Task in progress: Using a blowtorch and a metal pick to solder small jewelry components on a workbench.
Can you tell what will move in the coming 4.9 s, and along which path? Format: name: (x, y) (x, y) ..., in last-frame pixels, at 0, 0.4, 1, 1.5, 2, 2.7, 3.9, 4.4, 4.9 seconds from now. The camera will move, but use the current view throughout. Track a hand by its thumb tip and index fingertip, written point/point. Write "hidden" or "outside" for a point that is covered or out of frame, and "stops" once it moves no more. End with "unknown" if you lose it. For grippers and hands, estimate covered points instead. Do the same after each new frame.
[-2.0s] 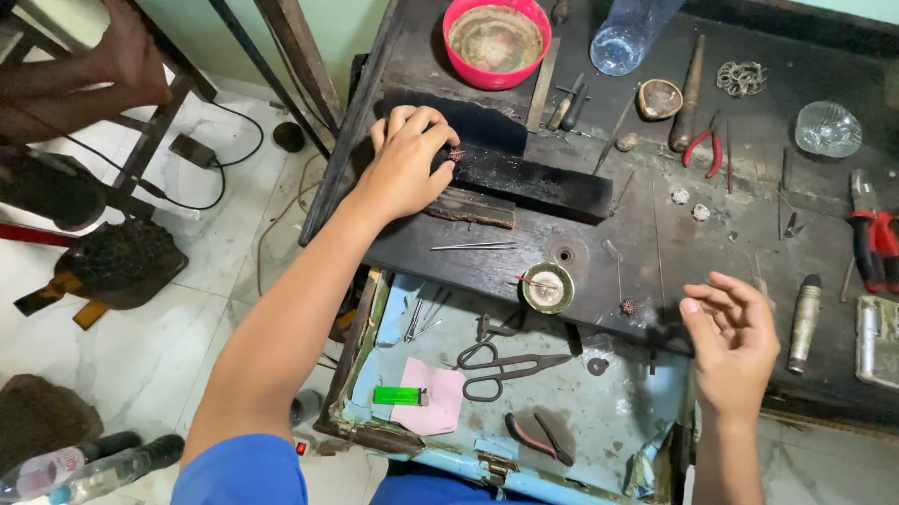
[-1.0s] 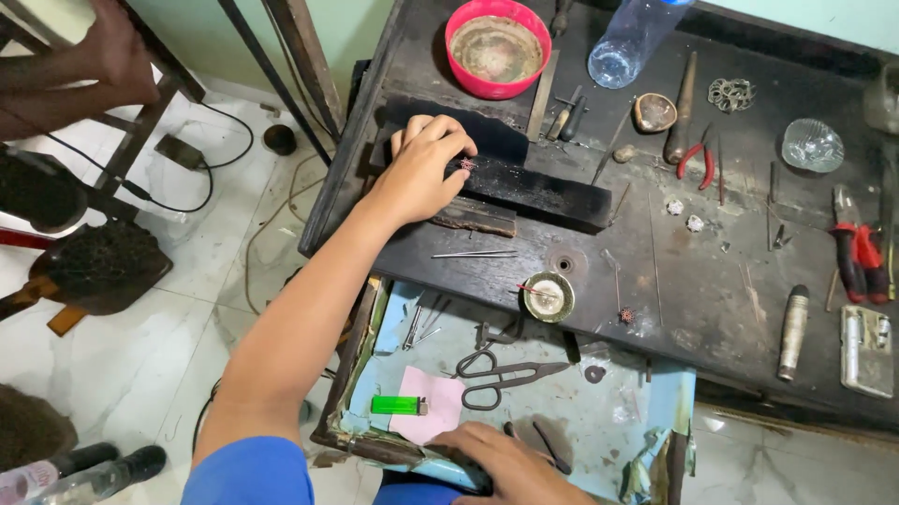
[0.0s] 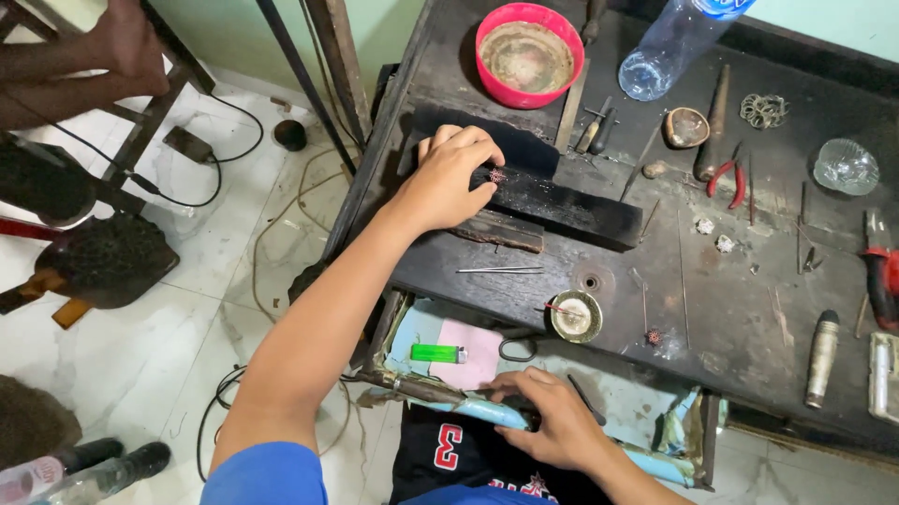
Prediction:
light blue drawer: (531, 397) (528, 385) (542, 373) (554, 381) (547, 380) stops
metal blowtorch: hidden hidden hidden (279, 151) (352, 303) (522, 310) (553, 313) (550, 315) (507, 311)
green lighter: (437, 353) (437, 353) (437, 353) (437, 353) (437, 353) (437, 353) (491, 271) (537, 243) (458, 323)
left hand: (490, 184)/(498, 172) (489, 186)/(498, 153) (323, 167)/(319, 137) (276, 157)/(295, 175) (385, 370)/(398, 365) (403, 323)/(409, 315) (494, 233)/(509, 265) (529, 215)/(548, 256) (493, 373)/(477, 337)
right hand: (502, 428)/(487, 385) (499, 409)/(500, 372) (504, 392)/(497, 359) (505, 392)/(499, 352) (403, 406)/(410, 387) (518, 392)/(499, 393) (535, 393)/(565, 330) (519, 403)/(565, 334) (488, 383)/(520, 309)

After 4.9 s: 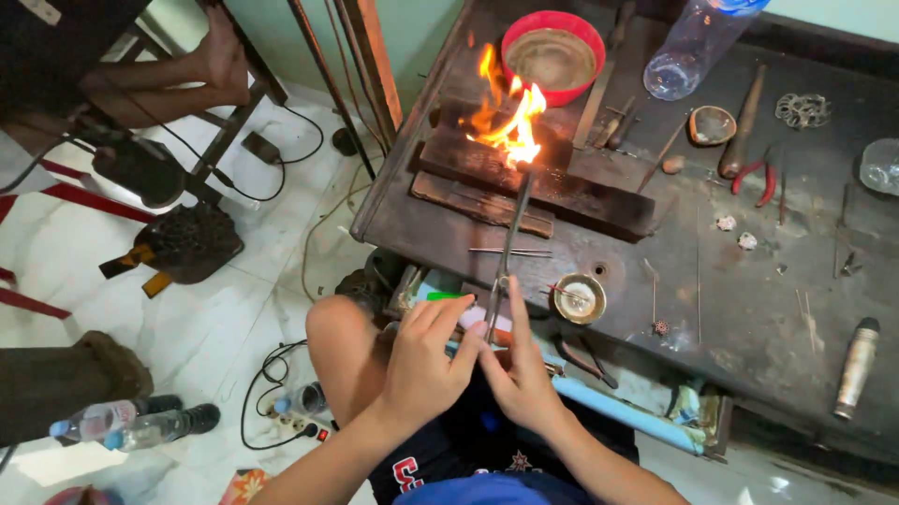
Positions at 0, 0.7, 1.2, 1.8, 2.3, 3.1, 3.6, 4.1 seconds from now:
metal blowtorch: (501, 278) (456, 247) (470, 241) (481, 256) (481, 247) (472, 253) (475, 236) (468, 244)
left hand: (480, 328)/(472, 298) (441, 287)/(443, 251) (454, 279)/(459, 243) (460, 297)/(468, 259) (463, 289)/(471, 251) (453, 292)/(462, 255) (455, 275)/(465, 239) (445, 284)/(458, 247)
right hand: (480, 343)/(516, 279) (708, 343)/(715, 328) (736, 339)/(740, 337) (730, 336)/(733, 338) (726, 336)/(729, 338) stops

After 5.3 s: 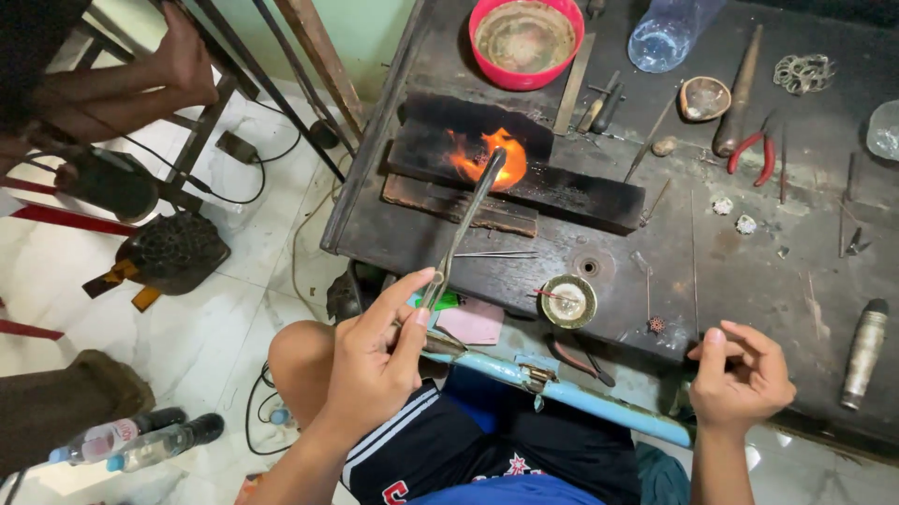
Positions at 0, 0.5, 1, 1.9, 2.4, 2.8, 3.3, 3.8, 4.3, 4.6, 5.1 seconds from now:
metal blowtorch: (442, 271) (420, 275) (413, 250) (440, 253) (410, 261) (423, 286) (428, 291) (449, 274) (421, 232) (404, 226) (413, 234)
left hand: (420, 316)/(432, 276) (402, 317)/(408, 277) (395, 295)/(400, 252) (418, 297)/(428, 256) (394, 307)/(399, 265) (403, 331)/(411, 291) (409, 333)/(416, 297) (426, 313)/(439, 279) (400, 273)/(412, 234) (385, 268)/(394, 226) (395, 275)/(405, 231)

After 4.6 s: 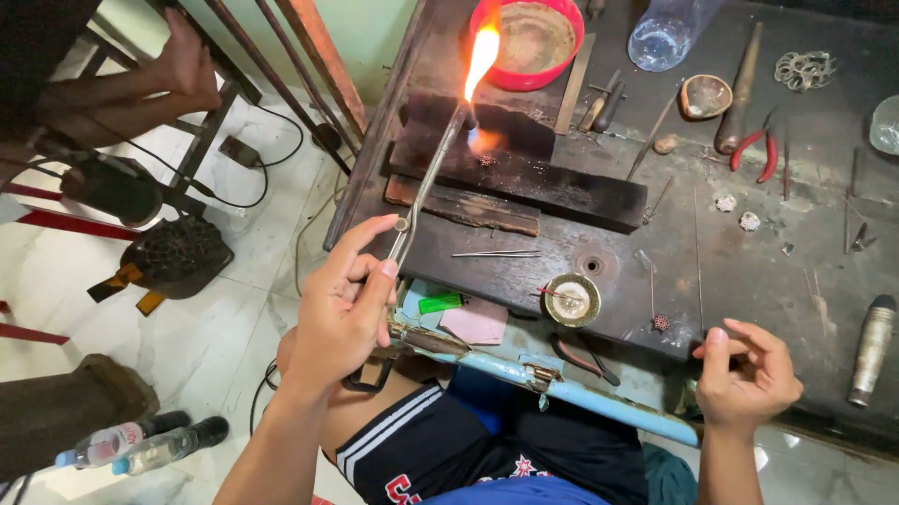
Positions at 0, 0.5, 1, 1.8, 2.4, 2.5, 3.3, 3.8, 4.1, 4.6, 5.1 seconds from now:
metal blowtorch: (407, 223) (416, 230) (407, 261) (436, 291) (444, 290) (443, 291) (452, 251) (392, 260) (423, 292) (436, 294) (506, 309)
left hand: (388, 265)/(397, 223) (399, 271)/(408, 228) (394, 302)/(395, 260) (421, 333)/(424, 296) (428, 333)/(431, 298) (427, 334)/(431, 297) (435, 288)/(443, 249) (379, 298)/(378, 258) (410, 333)/(410, 298) (422, 334)/(423, 299) (478, 347)/(503, 322)

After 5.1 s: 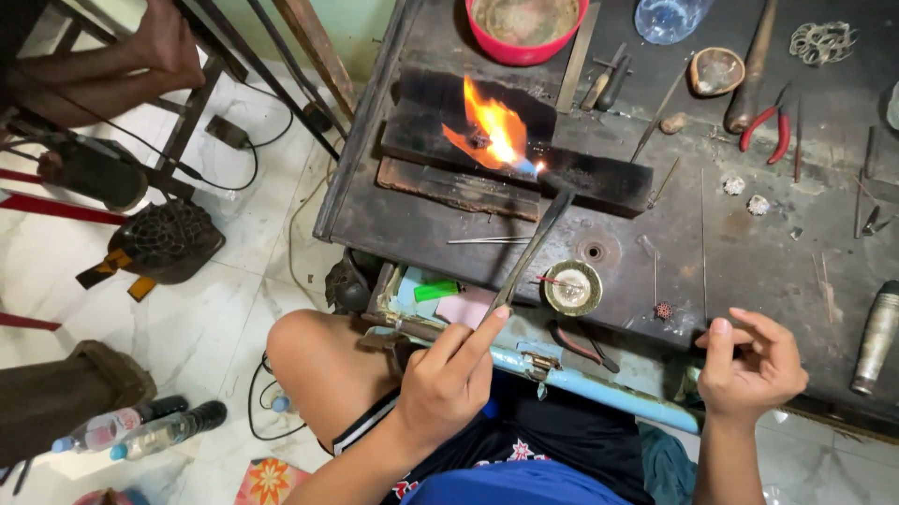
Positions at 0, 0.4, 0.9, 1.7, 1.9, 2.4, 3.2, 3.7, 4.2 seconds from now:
metal blowtorch: (504, 299) (445, 302) (434, 297) (440, 228) (483, 262) (461, 302) (390, 259) (417, 213) (472, 302)
left hand: (475, 338)/(502, 313) (433, 335)/(433, 307) (425, 330)/(422, 300) (413, 272)/(434, 229) (448, 314)/(476, 268) (447, 340)/(447, 312) (384, 295)/(374, 259) (396, 254)/(405, 207) (456, 339)/(461, 310)

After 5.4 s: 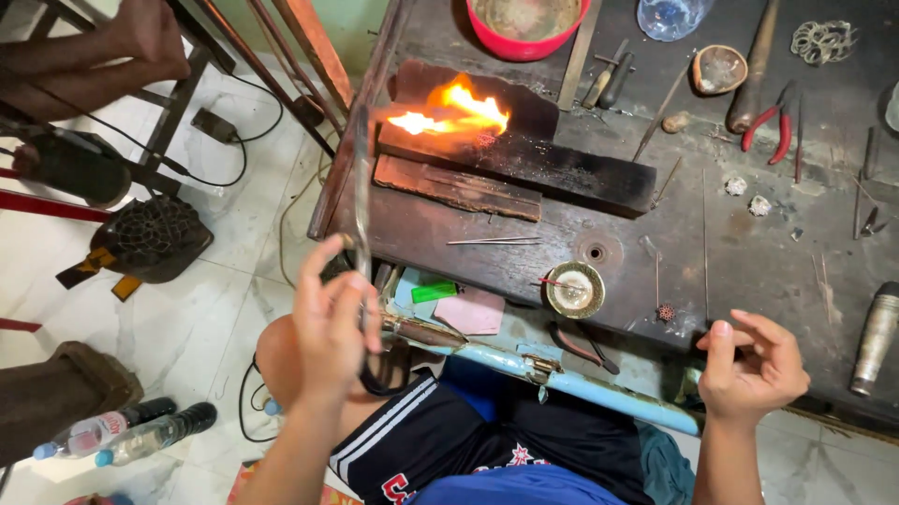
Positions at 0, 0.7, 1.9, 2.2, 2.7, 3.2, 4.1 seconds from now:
metal blowtorch: (361, 250) (449, 308) (410, 260) (418, 259) (405, 262) (419, 278) (425, 269)
left hand: (356, 279)/(341, 242) (439, 342)/(437, 312) (399, 302)/(396, 258) (405, 299)/(402, 259) (396, 301)/(391, 260) (408, 319)/(405, 282) (412, 310)/(408, 274)

